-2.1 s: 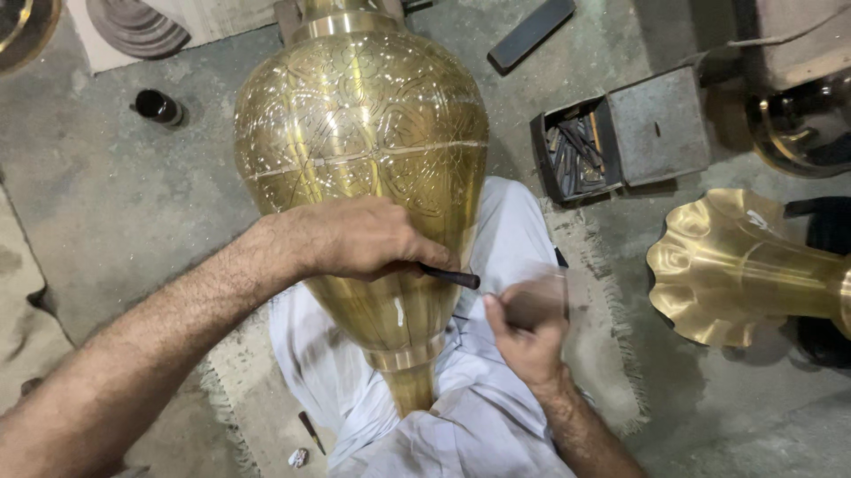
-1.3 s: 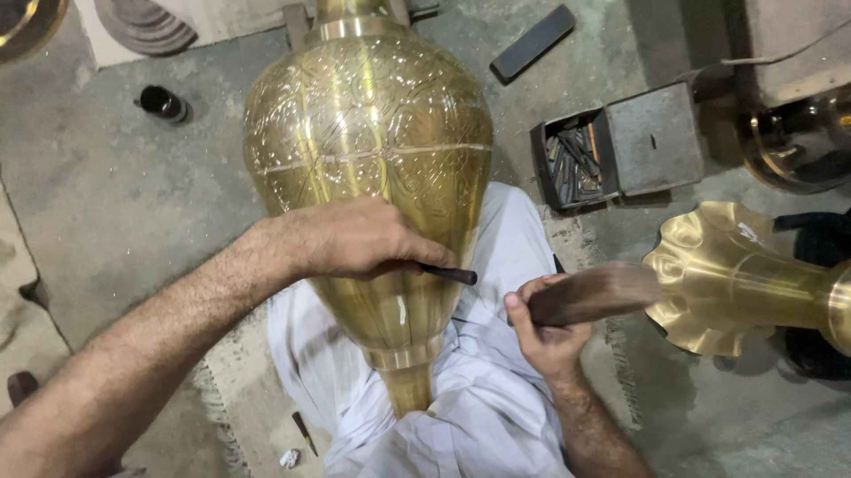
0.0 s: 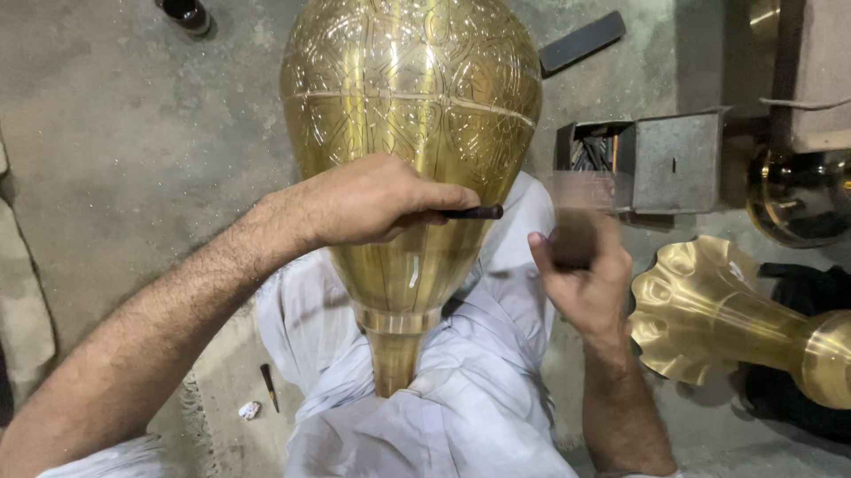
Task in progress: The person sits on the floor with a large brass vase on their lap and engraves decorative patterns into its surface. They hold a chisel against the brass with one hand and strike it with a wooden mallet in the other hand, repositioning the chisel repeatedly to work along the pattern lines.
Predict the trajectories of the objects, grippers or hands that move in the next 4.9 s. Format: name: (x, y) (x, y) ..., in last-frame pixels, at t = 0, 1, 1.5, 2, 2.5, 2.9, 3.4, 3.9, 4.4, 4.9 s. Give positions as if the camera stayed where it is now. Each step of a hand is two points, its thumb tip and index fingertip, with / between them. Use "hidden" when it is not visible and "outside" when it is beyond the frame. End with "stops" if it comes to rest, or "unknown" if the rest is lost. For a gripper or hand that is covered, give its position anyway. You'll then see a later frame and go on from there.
dark metal chisel: (463, 212) (427, 188) (405, 190) (399, 205) (414, 206) (402, 210) (383, 265) (393, 232) (438, 195) (443, 215)
flat wooden mallet stick: (580, 228) (536, 150) (533, 126) (520, 124) (512, 137) (507, 137) (479, 168) (501, 176) (570, 139) (541, 203)
left hand: (418, 218)/(474, 201) (418, 213)/(426, 171) (398, 217)/(391, 176) (396, 233)/(386, 191) (411, 228)/(407, 195) (404, 232)/(394, 194) (401, 241)/(398, 230) (404, 240)/(394, 204) (428, 221)/(438, 182) (439, 236)/(456, 205)
right hand: (539, 244)/(575, 217) (581, 167)/(576, 144) (567, 140)/(560, 108) (543, 123)/(520, 101) (554, 147)/(527, 111) (519, 118)/(507, 110) (470, 154)/(447, 149) (532, 169)/(511, 143) (562, 189)/(583, 157) (575, 216)/(584, 179)

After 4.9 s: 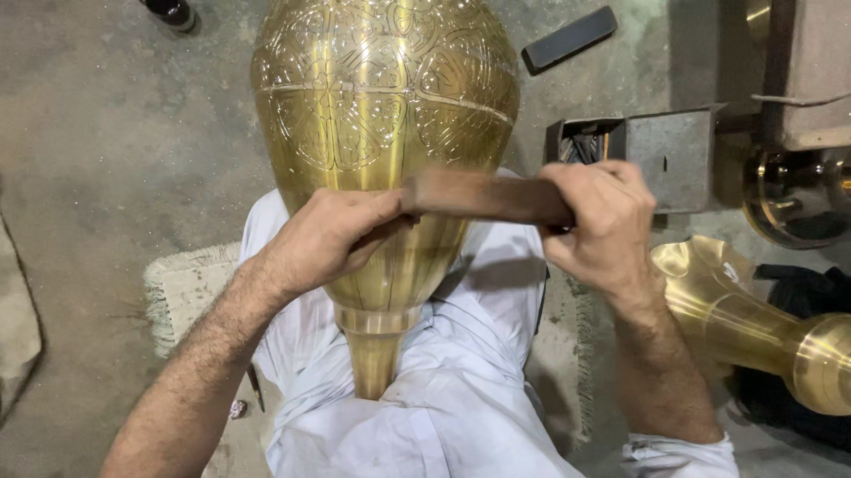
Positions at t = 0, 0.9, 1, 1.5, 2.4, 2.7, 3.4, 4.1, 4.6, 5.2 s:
dark metal chisel: (410, 212) (443, 243) (449, 249) (463, 194) (461, 217) (457, 210) (426, 177) (354, 219) (357, 223) (360, 227)
flat wooden mallet stick: (512, 200) (508, 260) (561, 281) (603, 241) (553, 240) (558, 229) (533, 175) (512, 128) (371, 196) (419, 145)
left hand: (406, 234)/(423, 202) (410, 231)/(461, 234) (410, 232)/(463, 242) (434, 207)/(459, 185) (433, 211)/(465, 212) (420, 201)/(465, 195) (411, 202)/(434, 162) (380, 220)/(347, 209) (377, 245)/(372, 240) (377, 219)/(369, 198)
right hand: (547, 213)/(555, 175) (506, 266)/(526, 254) (504, 271)/(521, 267) (514, 305)/(548, 264) (509, 260)/(533, 250) (516, 256)/(544, 241) (563, 216)/(579, 193) (558, 136)/(568, 109) (412, 165)/(422, 135) (432, 142)/(433, 107)

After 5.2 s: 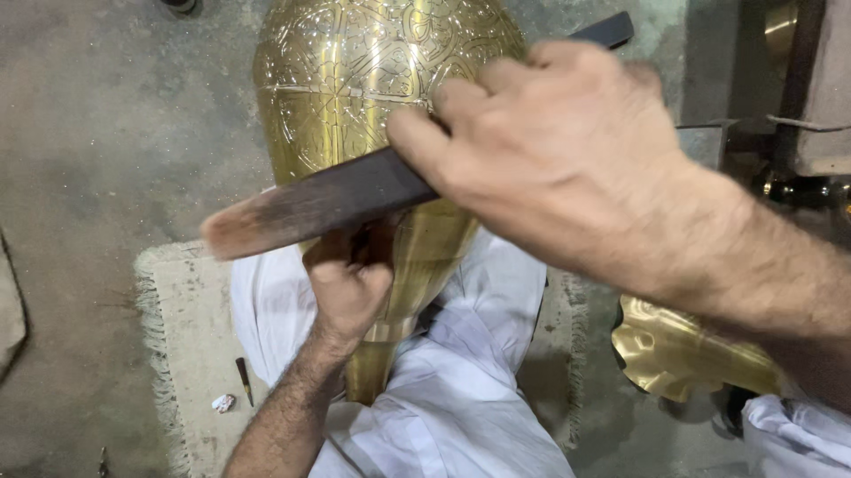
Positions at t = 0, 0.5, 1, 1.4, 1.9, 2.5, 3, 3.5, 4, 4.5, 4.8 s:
dark metal chisel: (362, 238) (376, 219) (405, 191) (407, 197) (409, 203) (431, 216) (462, 219) (480, 248) (366, 238) (355, 273) (364, 273)
flat wooden mallet stick: (432, 167) (434, 146) (405, 126) (440, 162) (430, 139) (509, 185) (582, 209) (582, 276) (497, 201) (473, 227) (414, 226)
left hand: (380, 229)/(373, 207) (390, 229)/(391, 188) (393, 227)/(406, 189) (397, 236)/(401, 196) (403, 233)/(408, 191) (414, 239)/(436, 208) (425, 237)/(461, 212) (444, 239)/(481, 233) (389, 249)/(374, 230) (380, 262)/(366, 250) (381, 251)/(377, 235)
right hand: (446, 164)/(449, 128) (509, 127)/(498, 103) (537, 153)/(516, 115) (524, 153)/(507, 117) (532, 155)/(516, 134) (567, 183)/(568, 159) (556, 244)/(569, 220) (525, 276)/(544, 270) (536, 215)/(543, 189) (474, 207)/(478, 183) (495, 188)/(489, 178)

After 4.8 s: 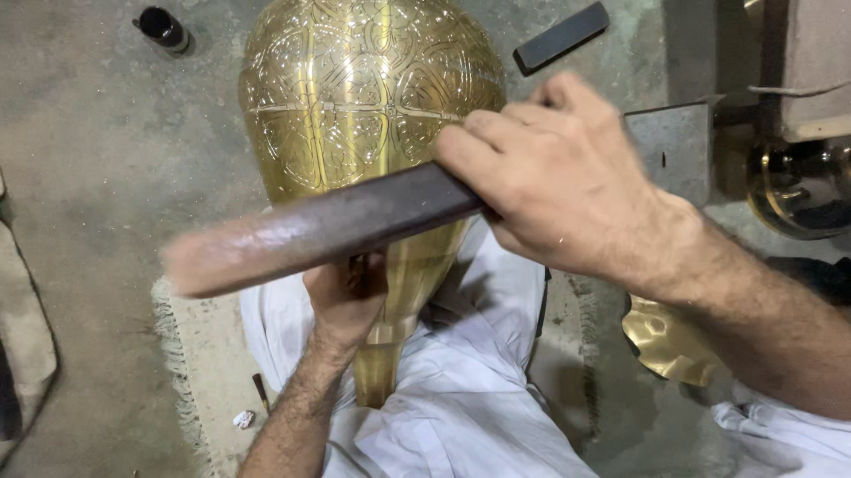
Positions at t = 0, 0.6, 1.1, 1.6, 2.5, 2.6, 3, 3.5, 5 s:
dark metal chisel: (356, 270) (397, 239) (433, 212) (453, 235) (445, 235) (445, 242) (441, 259) (381, 210) (324, 224)
flat wooden mallet stick: (388, 210) (452, 183) (532, 183) (619, 231) (590, 223) (507, 237) (500, 262) (519, 222) (503, 143)
left hand: (372, 247)/(366, 230) (386, 240)/(405, 213) (407, 238)/(431, 203) (416, 244)/(462, 224) (409, 245)/(449, 227) (409, 246)/(452, 232) (418, 245)/(457, 247) (383, 240)/(388, 198) (353, 234)/(332, 215)
right hand: (465, 164)/(458, 154) (546, 179)/(521, 145) (548, 217)/(559, 184) (541, 257)/(559, 243) (527, 255)/(541, 241) (521, 269)/(535, 247) (507, 278)/(519, 259) (504, 270)/(525, 240) (529, 134)/(508, 106)

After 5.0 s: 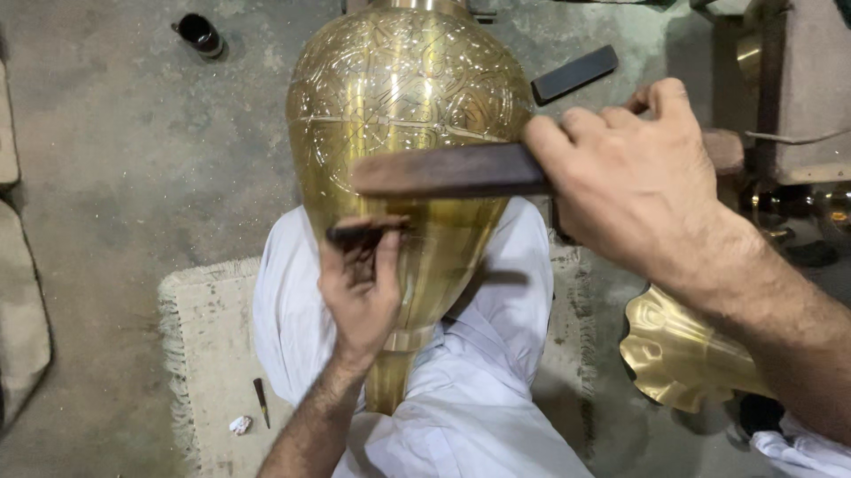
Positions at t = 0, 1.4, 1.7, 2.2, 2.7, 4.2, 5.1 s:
dark metal chisel: (364, 230) hidden (403, 209) (426, 213) (456, 218) (469, 242) (449, 223)
flat wooden mallet stick: (545, 166) (447, 172) (467, 131) (529, 171) (557, 247) (643, 277) (543, 218)
left hand: (390, 241)/(373, 221) (399, 266)/(399, 241) (402, 244)/(405, 216) (412, 230)/(426, 193) (437, 233)/(464, 205) (433, 239)/(477, 230) (422, 236)/(454, 221)
right hand: (570, 160)/(554, 134) (530, 148)/(509, 112) (559, 161)/(530, 97) (598, 180)/(583, 144) (502, 287)/(516, 269) (539, 267)/(567, 257) (559, 249)/(569, 205)

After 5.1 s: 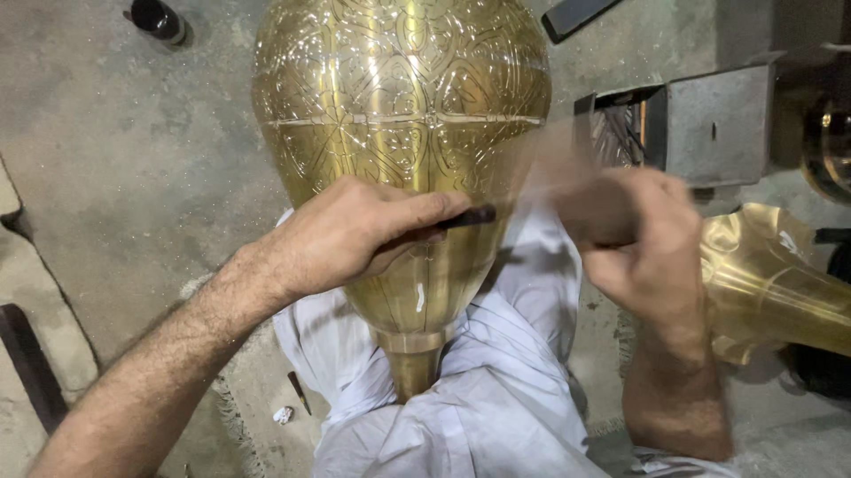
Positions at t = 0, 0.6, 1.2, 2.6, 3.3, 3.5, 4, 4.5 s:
dark metal chisel: (459, 219) (471, 228) (451, 221) hidden (370, 244) (357, 247) (322, 254) (286, 261)
flat wooden mallet stick: (572, 193) (676, 224) (627, 200) (418, 212) (359, 183) (377, 227) (486, 169) (601, 266)
left hand: (430, 238)/(464, 215) (430, 239)/(480, 214) (421, 239)/(453, 203) (361, 254)/(332, 229) (388, 261)/(369, 233) (398, 279)/(382, 255) (392, 273)/(371, 254) (311, 265)/(277, 248)
right hand: (593, 226)/(603, 175) (585, 229)/(616, 203) (613, 222)/(604, 169) (509, 192)/(475, 132) (499, 196)/(481, 126) (432, 200)/(417, 164) (437, 220)/(474, 185) (534, 273)/(552, 261)

